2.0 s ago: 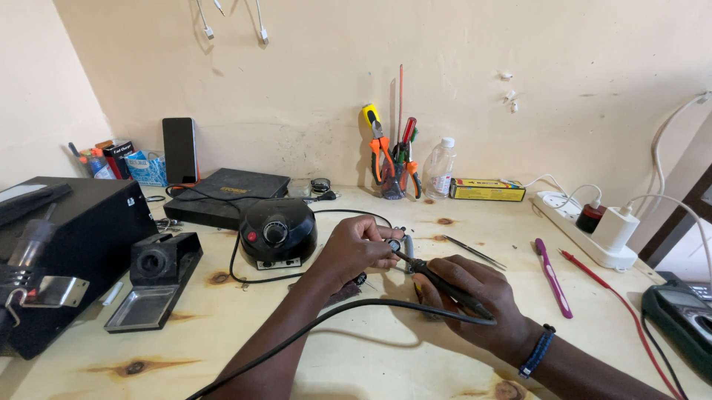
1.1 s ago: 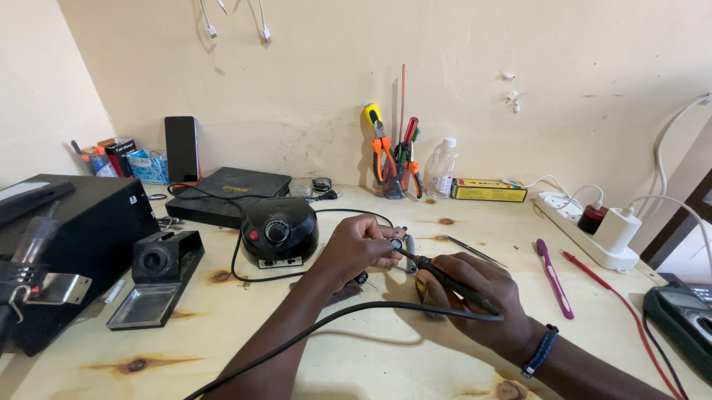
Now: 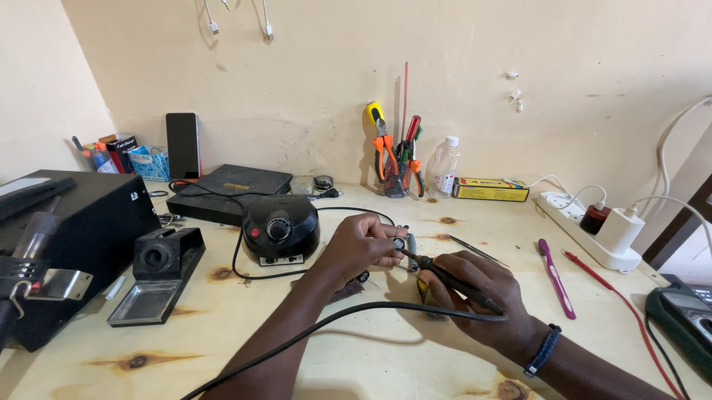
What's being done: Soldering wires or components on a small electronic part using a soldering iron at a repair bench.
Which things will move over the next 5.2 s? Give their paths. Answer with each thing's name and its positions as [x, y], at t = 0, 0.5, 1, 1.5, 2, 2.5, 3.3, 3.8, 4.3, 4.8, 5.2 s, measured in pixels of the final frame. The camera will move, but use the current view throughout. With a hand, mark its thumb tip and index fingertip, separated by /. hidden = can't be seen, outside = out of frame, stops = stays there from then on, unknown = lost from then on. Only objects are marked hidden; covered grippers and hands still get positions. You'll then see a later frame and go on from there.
black soldering iron: [451, 280] [450, 280] [450, 279] [450, 279] [454, 276] [460, 239] [466, 238] [467, 238] [465, 242] stops
small silver cylindrical part: [398, 243] [398, 243] [398, 242] [399, 244] [398, 243] [426, 239] [430, 243] [430, 244] [429, 251] stops
left hand: [393, 242]/[376, 245] [394, 243]/[376, 244] [395, 244]/[377, 244] [395, 243]/[378, 245] [396, 240]/[378, 245] [412, 236]/[396, 242] [417, 239]/[403, 245] [432, 258]/[437, 232] [439, 267]/[430, 246] stops
right hand: [428, 276]/[433, 268] [426, 278]/[432, 267] [426, 277]/[433, 268] [426, 277]/[433, 267] [433, 274]/[439, 262] [435, 258]/[440, 228] [442, 256]/[446, 231] [440, 258]/[448, 229] [445, 253]/[447, 231] stops

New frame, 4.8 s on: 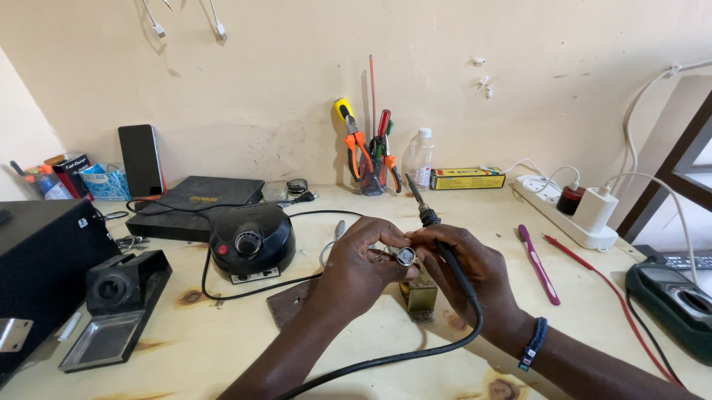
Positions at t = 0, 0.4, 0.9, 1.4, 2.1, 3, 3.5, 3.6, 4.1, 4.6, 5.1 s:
black soldering iron: [441, 243] [439, 246] [438, 244] [490, 209] [448, 267] [403, 249] [369, 249] [375, 247] [369, 254] [434, 244] [419, 294]
small silver cylindrical part: [405, 257] [406, 257] [405, 258] [399, 254] [354, 233] [312, 241] [301, 252] [305, 251] [305, 251] [312, 248] [351, 241]
left hand: [415, 271]/[405, 249] [415, 272]/[404, 251] [412, 273]/[401, 253] [402, 263]/[392, 247] [368, 239]/[346, 231] [334, 238]/[310, 236] [318, 250]/[298, 245] [321, 248]/[300, 245] [323, 249]/[301, 247] [328, 252]/[308, 244] [369, 243]/[346, 235]
right hand: [420, 257]/[421, 233] [422, 255]/[418, 235] [423, 254]/[419, 234] [478, 201]/[464, 197] [421, 265]/[428, 241] [381, 250]/[385, 262] [343, 264]/[347, 263] [349, 258]/[352, 259] [346, 265]/[344, 259] [413, 246]/[410, 238] [394, 289]/[402, 263]

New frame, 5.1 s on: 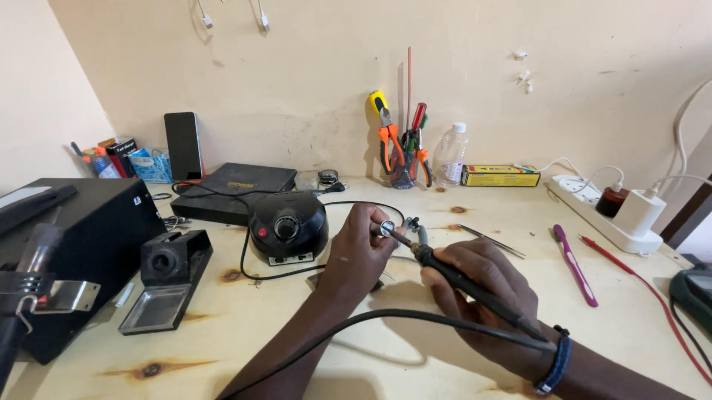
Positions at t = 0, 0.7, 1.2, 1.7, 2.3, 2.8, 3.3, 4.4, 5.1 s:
black soldering iron: [458, 280] [454, 284] [451, 285] [450, 286] [451, 288] [451, 289] [451, 288] [449, 289] [453, 296]
right hand: [433, 274]/[443, 250] [427, 281]/[440, 261] [424, 280]/[436, 264] [422, 284]/[435, 262] [423, 283]/[435, 265] [422, 284]/[434, 266] [424, 285]/[434, 266] [422, 284]/[433, 267] [426, 283]/[438, 271]

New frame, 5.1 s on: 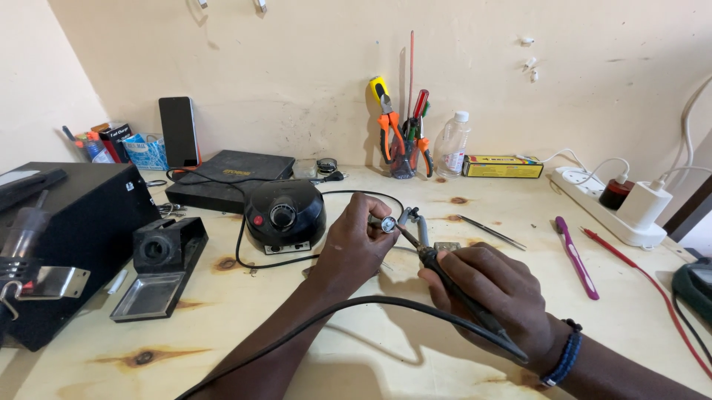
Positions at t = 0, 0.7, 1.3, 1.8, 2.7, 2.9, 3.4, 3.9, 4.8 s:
black soldering iron: [454, 287] [455, 286] [497, 234] [465, 261] stops
small silver cylindrical part: [387, 224] [387, 225] [375, 210] [383, 215] stops
left hand: [398, 230]/[380, 217] [399, 232]/[378, 218] [385, 216]/[388, 204] [393, 224]/[390, 206] [397, 227]/[392, 207] stops
right hand: [427, 274]/[439, 261] [425, 275]/[441, 258] [468, 228]/[471, 209] [439, 262]/[443, 238] stops

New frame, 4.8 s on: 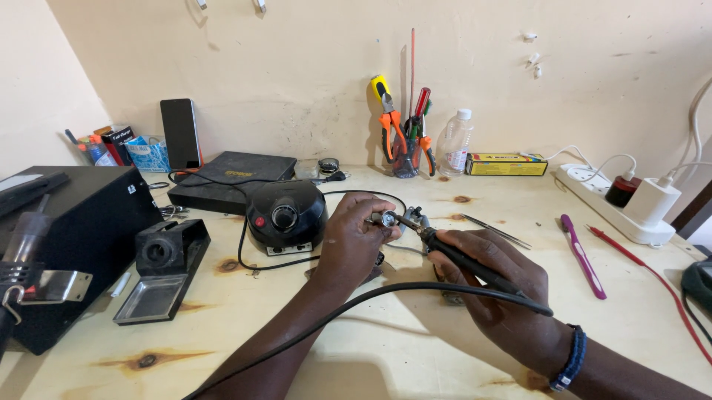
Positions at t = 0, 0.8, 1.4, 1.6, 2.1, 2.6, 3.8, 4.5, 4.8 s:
black soldering iron: [463, 260] [461, 261] [460, 261] [460, 261] [457, 263] [466, 247] [450, 267] stops
right hand: [440, 263]/[441, 235] [440, 264]/[439, 236] [439, 263]/[438, 236] [440, 265]/[438, 236] [439, 266]/[436, 239] [442, 248]/[444, 221] [428, 266]/[426, 238] stops

